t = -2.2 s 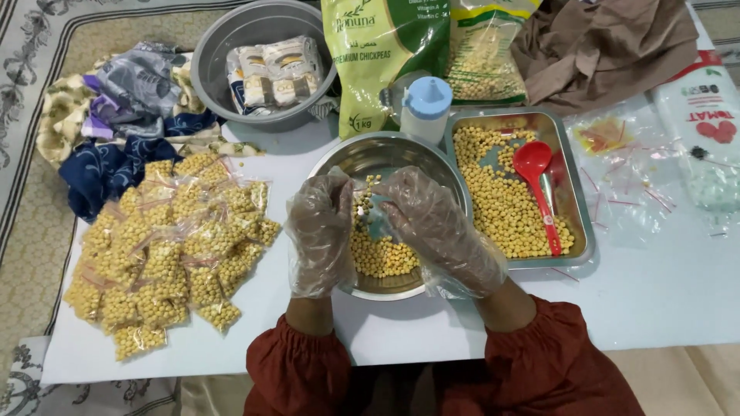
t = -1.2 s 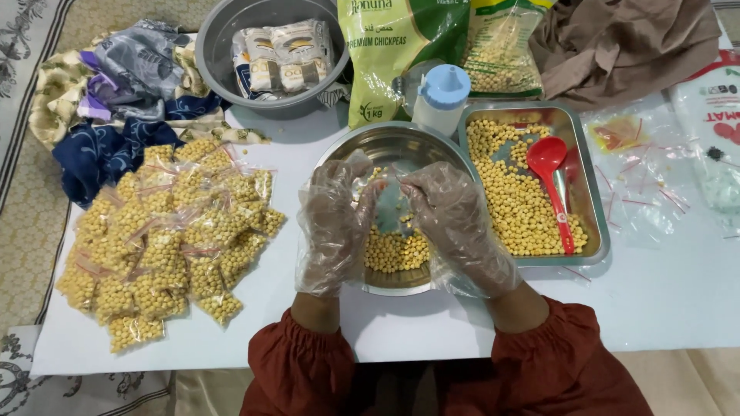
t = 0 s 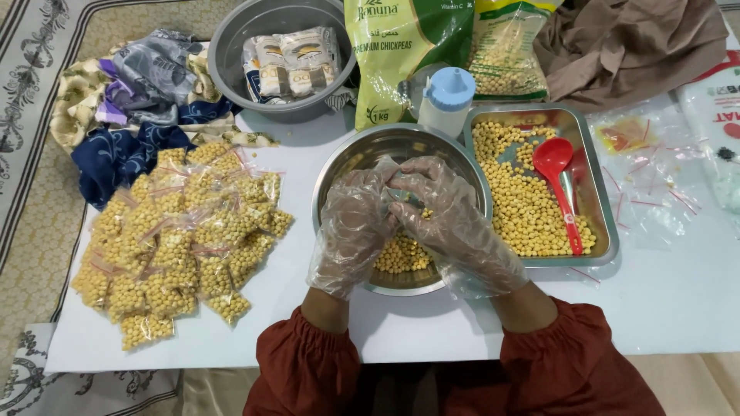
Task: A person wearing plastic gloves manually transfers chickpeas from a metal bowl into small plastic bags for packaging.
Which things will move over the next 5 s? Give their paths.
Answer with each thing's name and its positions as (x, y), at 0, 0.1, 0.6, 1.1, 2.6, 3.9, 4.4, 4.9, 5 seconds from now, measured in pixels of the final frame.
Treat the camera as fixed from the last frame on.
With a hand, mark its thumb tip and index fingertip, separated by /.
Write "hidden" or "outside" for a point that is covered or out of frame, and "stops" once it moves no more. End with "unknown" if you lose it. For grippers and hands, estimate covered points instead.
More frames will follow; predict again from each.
small clear zip bag: (400, 196) (399, 196) (398, 186) (393, 179) (386, 201) (397, 206) stops
left hand: (415, 205)/(387, 176) (415, 206)/(388, 175) (416, 203)/(396, 163) (378, 179)/(375, 157) (383, 180)/(364, 149) (398, 198)/(390, 179) (404, 210)/(396, 183) (390, 204)/(388, 207) (390, 204)/(386, 189)
right hand: (389, 201)/(388, 186) (388, 202)/(387, 187) (397, 193)/(401, 192) (405, 178)/(403, 183) (413, 199)/(408, 186) (421, 201)/(419, 204) (401, 194)/(393, 182) (445, 200)/(435, 191) (458, 200)/(452, 200)

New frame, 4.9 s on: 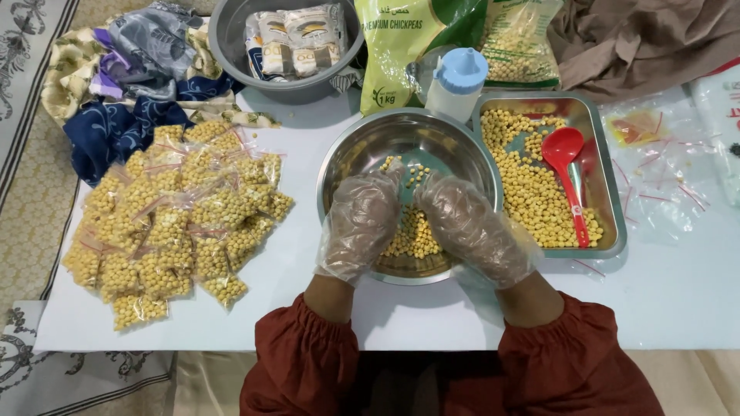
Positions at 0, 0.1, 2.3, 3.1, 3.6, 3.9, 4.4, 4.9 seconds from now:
left hand: (396, 196)/(393, 200) (396, 197)/(392, 181) (411, 201)/(410, 165) (385, 201)/(386, 182) (410, 194)/(413, 179) (380, 184)/(374, 189) (411, 190)/(396, 173) (391, 202)/(384, 177)
right hand: (451, 194)/(442, 184) (463, 195)/(458, 195) (417, 195)/(409, 193) (432, 205)/(421, 197) (403, 181)/(399, 177) (435, 193)/(436, 174) (412, 187)/(403, 179) (416, 185)/(413, 174)

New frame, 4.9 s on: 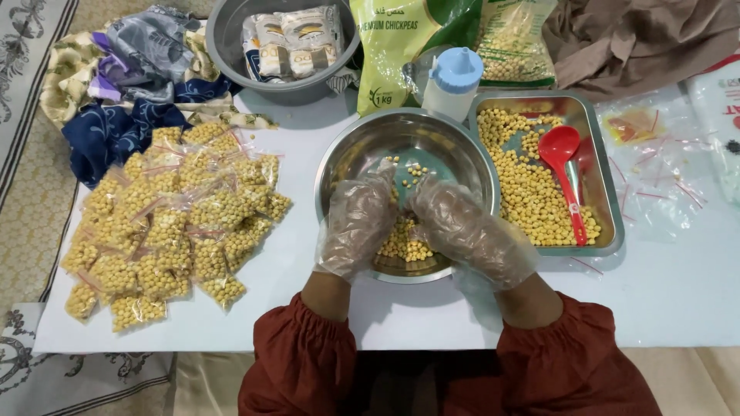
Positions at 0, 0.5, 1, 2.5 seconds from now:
left hand: (389, 203)/(382, 177) (417, 206)/(410, 173) (418, 196)/(423, 153) (403, 188)/(411, 178)
right hand: (412, 185)/(409, 175) (399, 185)/(393, 178) (397, 189)/(397, 188) (404, 179)/(400, 180)

